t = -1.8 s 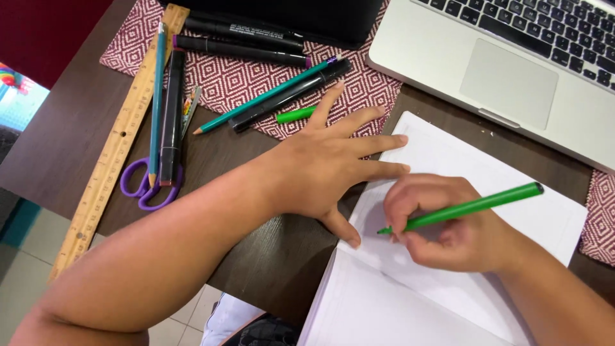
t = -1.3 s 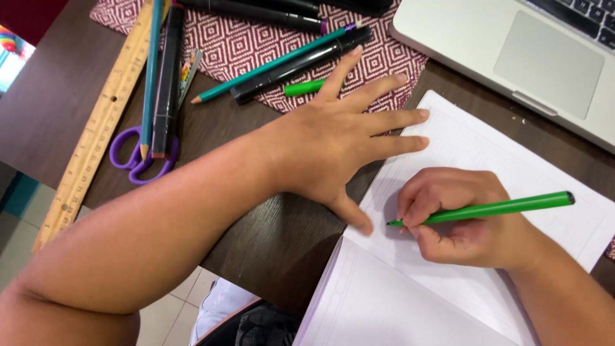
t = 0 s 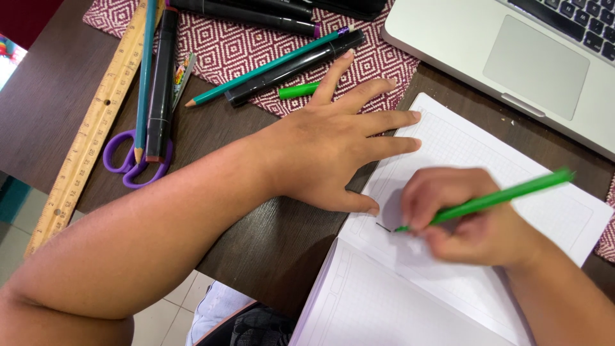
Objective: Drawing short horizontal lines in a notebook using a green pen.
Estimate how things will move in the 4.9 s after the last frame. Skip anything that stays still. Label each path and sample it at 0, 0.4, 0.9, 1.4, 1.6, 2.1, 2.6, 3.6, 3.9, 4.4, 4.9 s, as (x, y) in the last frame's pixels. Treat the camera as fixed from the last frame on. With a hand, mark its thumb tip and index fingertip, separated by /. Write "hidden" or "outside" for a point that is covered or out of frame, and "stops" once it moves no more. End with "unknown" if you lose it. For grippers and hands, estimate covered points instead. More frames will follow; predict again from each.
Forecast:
green felt-tip pen: (484, 202) (513, 173) (499, 179) (483, 198) (480, 201) (471, 203) (471, 198) (483, 189) (492, 193) (495, 176) (508, 164)
left hand: (368, 208)/(411, 144) (365, 218)/(412, 142) (372, 205)/(407, 136) (380, 188)/(408, 134) (379, 190)/(406, 135) (383, 195)/(417, 135) (388, 194)/(417, 135) (384, 190)/(416, 131) (385, 190)/(415, 127) (369, 205)/(412, 126) (376, 207)/(393, 88)
right hand: (422, 244)/(422, 234) (442, 206)/(447, 194) (434, 215)/(438, 198) (414, 222)/(429, 212) (410, 223)/(426, 213) (420, 224)/(431, 215) (425, 219)/(438, 215) (436, 216)/(437, 206) (432, 223)/(440, 213) (435, 208)/(444, 197) (447, 198)/(457, 187)

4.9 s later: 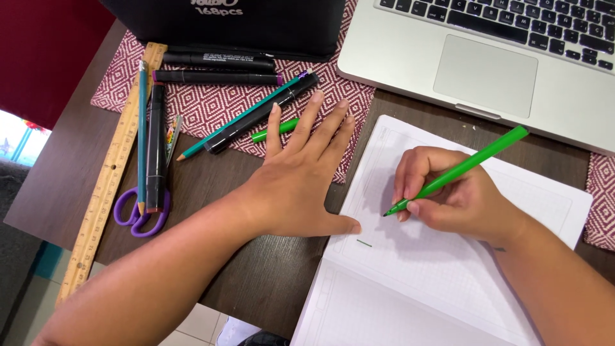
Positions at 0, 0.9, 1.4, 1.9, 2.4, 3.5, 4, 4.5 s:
green felt-tip pen: (455, 172) (434, 206) (434, 209) (438, 207) (475, 161) (443, 190) (446, 193) (468, 167)
left hand: (352, 230)/(344, 120) (352, 226)/(346, 123) (352, 226)/(344, 124) (352, 226)/(344, 123) (349, 227)/(358, 222) (333, 221)/(363, 207) stops
right hand: (409, 213)/(413, 201) (386, 237)/(391, 227) (389, 237)/(394, 228) (396, 236)/(401, 231) (423, 196)/(434, 184) (396, 219)/(399, 208) (401, 221)/(407, 213) (414, 197)/(419, 187)

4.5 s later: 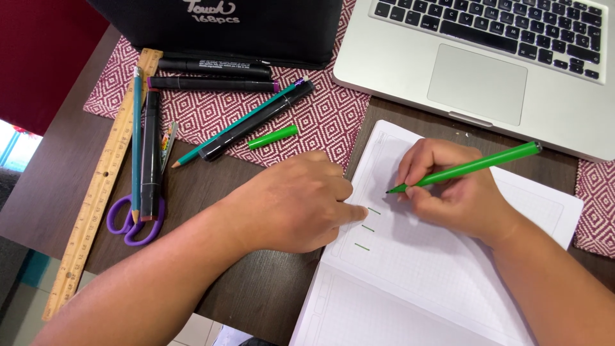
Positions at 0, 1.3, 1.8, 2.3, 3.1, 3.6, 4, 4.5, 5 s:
green felt-tip pen: (463, 169) (448, 177) (447, 180) (451, 180) (481, 142) (486, 138) (485, 138) (456, 159) (450, 165)
left hand: (334, 223)/(362, 211) (340, 211)/(371, 195) (340, 210)/(369, 194) (340, 209)/(371, 193) (341, 212)/(370, 198) (351, 224)/(380, 192) (349, 223)/(378, 191) (348, 225)/(379, 182) (347, 223)/(378, 183)
right hand: (411, 199)/(416, 189) (398, 203)/(404, 192) (395, 206)/(403, 195) (402, 207)/(412, 198) (428, 166)/(435, 157) (431, 161)/(443, 151) (430, 160)/(441, 151) (406, 185)/(413, 174) (403, 186)/(407, 177)

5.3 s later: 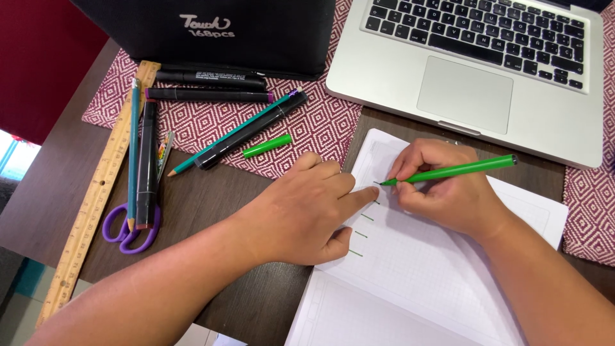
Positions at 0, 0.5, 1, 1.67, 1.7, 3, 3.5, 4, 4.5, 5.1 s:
green felt-tip pen: (448, 171) (468, 153) (474, 151) (471, 148) (472, 148) (459, 170) (474, 154) (473, 154) (468, 158) (462, 159)
left hand: (343, 224)/(372, 187) (342, 225)/(370, 189) (354, 230)/(373, 178) (357, 230)/(377, 176) (357, 230)/(378, 174) (356, 226)/(374, 172) (357, 229)/(374, 175) (372, 227)/(382, 171) (385, 218)/(376, 151) (333, 284)/(368, 158)
right hand: (400, 191)/(407, 185) (414, 175)/(423, 164) (424, 158)/(430, 149) (421, 156)/(429, 147) (421, 156)/(428, 147) (411, 179)/(420, 176) (425, 163)/(430, 155) (427, 163)/(432, 156) (422, 166)/(428, 159) (415, 170)/(422, 162)

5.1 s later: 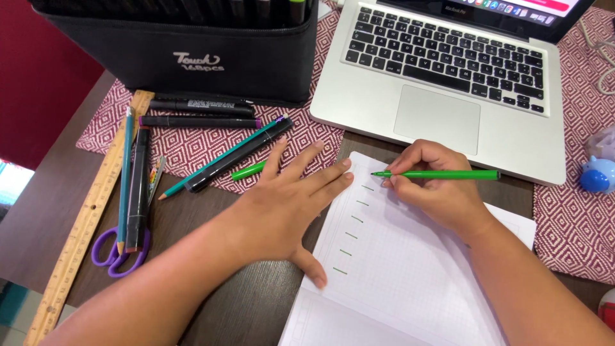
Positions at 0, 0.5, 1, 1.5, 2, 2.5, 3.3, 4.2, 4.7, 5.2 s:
green felt-tip pen: (435, 174) (435, 175) (454, 160) (440, 226) (447, 258) (445, 252) (437, 261) (455, 245) (450, 244) (446, 246)
left hand: (320, 295)/(350, 174) (322, 261)/(347, 185) (330, 261)/(344, 191) (334, 271)/(359, 179) (342, 267)/(355, 172) (349, 225)/(356, 174) (341, 257)/(355, 172) (342, 261)/(354, 172) (345, 237)/(354, 171) (345, 235)/(355, 171)
right hand: (394, 185)/(399, 177) (393, 181)/(397, 169) (414, 155)/(419, 145) (391, 253)/(394, 245) (402, 274)/(400, 270) (400, 279)/(402, 269) (389, 287)/(396, 275) (401, 275)/(410, 264) (397, 268)/(410, 259) (393, 270)/(403, 256)

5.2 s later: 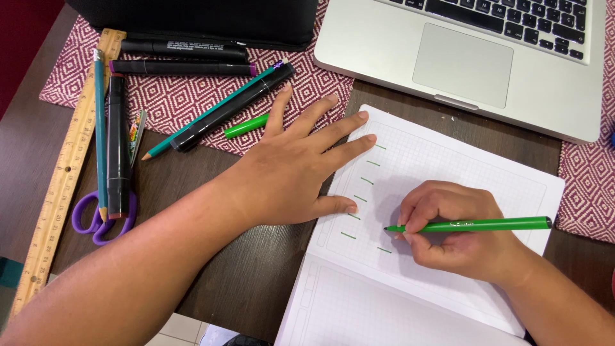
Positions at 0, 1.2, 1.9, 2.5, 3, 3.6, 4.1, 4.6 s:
green felt-tip pen: (468, 226) (482, 206) (474, 211) (496, 183) (475, 180) (476, 181) (484, 179) (490, 161)
right hand: (404, 249)/(418, 235) (419, 226)/(429, 218) (412, 227)/(423, 219) (431, 212)/(441, 200) (419, 205)/(430, 195) (420, 206)/(431, 196) (427, 207)/(436, 199) (430, 186)/(439, 176)

